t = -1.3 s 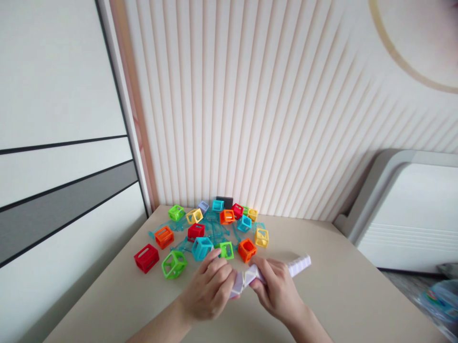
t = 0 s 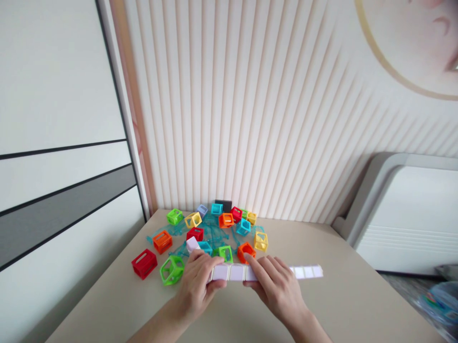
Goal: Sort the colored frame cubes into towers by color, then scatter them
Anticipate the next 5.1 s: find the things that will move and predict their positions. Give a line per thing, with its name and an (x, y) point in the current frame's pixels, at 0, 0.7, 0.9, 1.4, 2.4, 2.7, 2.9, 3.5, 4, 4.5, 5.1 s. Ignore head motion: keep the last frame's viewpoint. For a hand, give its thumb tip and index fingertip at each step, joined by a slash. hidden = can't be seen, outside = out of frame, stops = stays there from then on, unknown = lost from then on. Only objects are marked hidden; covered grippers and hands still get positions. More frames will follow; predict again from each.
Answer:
lavender snake twist puzzle: (240, 272) (234, 249) (233, 253) (237, 282) (237, 188) (233, 185) (236, 184) (228, 188) (237, 198) (225, 205) (227, 214)
left hand: (224, 283)/(224, 262) (211, 266)/(214, 253) (211, 275)/(211, 257) (213, 305)/(218, 282) (215, 202)/(209, 181) (208, 197)/(209, 188) (204, 192)/(218, 192) (215, 194)/(218, 211) (222, 198)/(224, 222) (212, 188)/(213, 209) (221, 198)/(221, 209)
right hand: (246, 281)/(244, 255) (251, 267)/(253, 244) (257, 280)/(251, 259) (272, 318)/(259, 295) (258, 197)/(253, 214) (259, 201)/(254, 212) (261, 203)/(258, 210) (239, 213)/(237, 226) (232, 229)/(235, 249) (233, 239)/(231, 237) (223, 250)/(229, 262)

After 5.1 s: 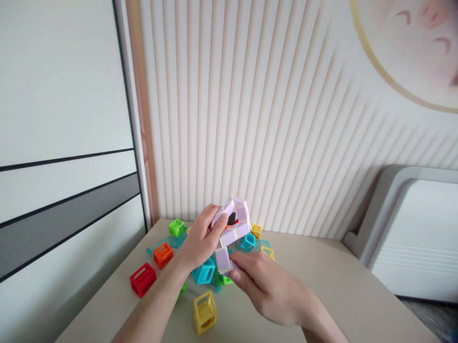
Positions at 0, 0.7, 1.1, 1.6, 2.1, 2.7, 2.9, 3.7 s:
lavender snake twist puzzle: (233, 230) (228, 217) (232, 225) (230, 213) (222, 213) (232, 220) (234, 227) (243, 231)
left hand: (227, 212)/(226, 224) (214, 206)/(225, 210) unknown
right hand: (229, 271)/(236, 284) (241, 240)/(239, 240) (241, 255)/(246, 276) (238, 237)/(243, 247) (232, 248)/(235, 231) (237, 245)/(240, 260) (245, 238)/(246, 265) (247, 230)/(252, 209)

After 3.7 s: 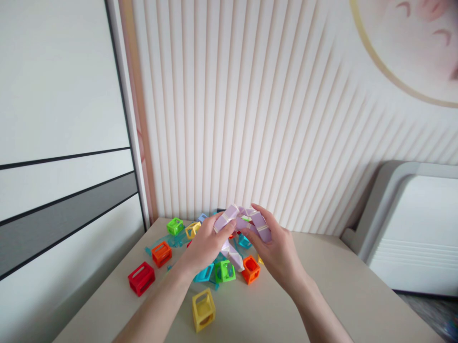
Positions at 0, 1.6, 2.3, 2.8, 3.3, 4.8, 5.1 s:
lavender snake twist puzzle: (240, 229) (244, 240) (255, 232) (253, 229) (265, 234) (238, 214) (238, 222)
left hand: (237, 218)/(240, 219) (234, 225)/(224, 242) (233, 222)/(231, 238) (237, 228)/(238, 229) (246, 244)/(252, 230) (225, 215)/(227, 218) (217, 206)/(224, 213)
right hand: (244, 227)/(250, 207) (253, 234)/(249, 216) (259, 215)/(258, 209) (258, 222)/(258, 210) (258, 221)/(259, 231) (250, 222)/(257, 201) (254, 217)/(254, 208)

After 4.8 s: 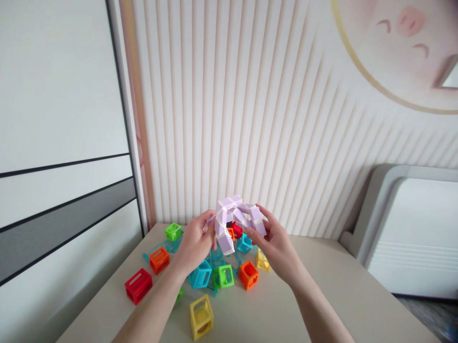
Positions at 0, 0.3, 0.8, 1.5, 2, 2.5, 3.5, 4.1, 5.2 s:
lavender snake twist puzzle: (235, 218) (235, 225) (228, 236) (223, 252) (223, 257) stops
orange frame cube: (248, 275) (248, 275) (248, 275) (248, 275) (248, 275) (248, 275) (246, 276) (249, 275) (256, 281)
orange frame cube: (159, 260) (159, 260) (159, 260) (159, 260) (159, 260) (159, 260) (159, 260) hidden (166, 253)
left hand: (223, 219)/(225, 222) (215, 210)/(222, 217) (214, 235)/(220, 223) (210, 237)/(213, 227) (223, 234)/(227, 229) (242, 317)/(256, 305) (243, 331)/(255, 319) (167, 245)/(166, 241) (165, 253)/(162, 254)
right hand: (248, 225)/(254, 205) (251, 221)/(252, 211) (237, 245)/(237, 222) (234, 267)/(229, 239) (237, 245)/(233, 237) (239, 301)/(230, 292) (250, 275)/(245, 269) (249, 278)/(246, 273) (257, 275)/(253, 274)

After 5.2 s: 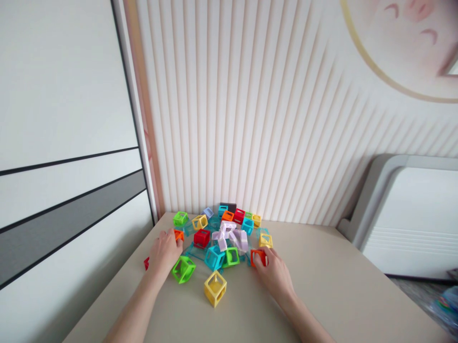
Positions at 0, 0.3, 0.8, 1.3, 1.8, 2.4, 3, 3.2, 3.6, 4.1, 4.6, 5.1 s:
orange frame cube: (259, 258) (260, 256) (263, 250) (263, 247) (256, 250) (255, 253) (252, 253) (254, 252) (257, 255) (257, 248) (256, 248) (252, 255)
orange frame cube: (177, 237) (178, 237) (179, 237) (180, 237) (180, 234) (200, 235) (225, 252) (225, 251) (224, 252) (222, 249) (236, 268) (235, 265)
left hand: (176, 237)/(173, 238) (177, 237)/(173, 237) (178, 238)/(174, 237) (178, 236)/(175, 239) (178, 233)/(177, 230) (198, 230)/(195, 221) (224, 251)/(219, 237) (224, 252)/(219, 237) (222, 251)/(219, 237) (221, 248)/(218, 234) (233, 260)/(237, 256) (232, 257)/(240, 252)
right hand: (259, 255)/(256, 255) (261, 252)/(257, 253) (263, 248)/(260, 248) (262, 252)/(259, 244) (259, 262)/(249, 253) (259, 265)/(251, 246) (252, 265)/(256, 239) (254, 259)/(258, 236) (262, 250)/(256, 240) (264, 249)/(257, 236) (265, 251)/(250, 240) (261, 263)/(253, 239)

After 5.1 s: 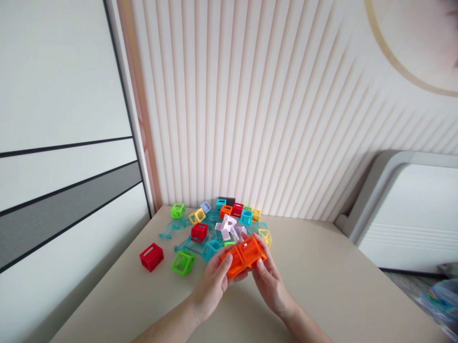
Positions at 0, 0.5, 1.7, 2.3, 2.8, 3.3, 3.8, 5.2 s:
orange frame cube: (252, 252) (246, 251) (247, 260) (239, 259) (242, 266) (242, 266) (242, 265) (237, 249)
orange frame cube: (233, 261) (229, 260) (228, 266) (221, 263) (222, 268) (222, 269) (222, 268) (220, 258)
orange frame cube: (225, 212) (225, 212) (225, 212) (225, 212) (224, 211) (226, 210) (228, 208) (263, 233)
left hand: (231, 253)/(239, 247) (231, 257)/(234, 242) (243, 276)/(238, 252) (232, 273)/(228, 251) (233, 284)/(230, 256) (234, 283)/(231, 257) (235, 281)/(232, 257) (233, 261)/(226, 246)
right hand: (260, 259)/(252, 234) (250, 267)/(248, 236) (242, 278)/(236, 262) (253, 234)/(246, 234) (224, 210)/(228, 208) unknown

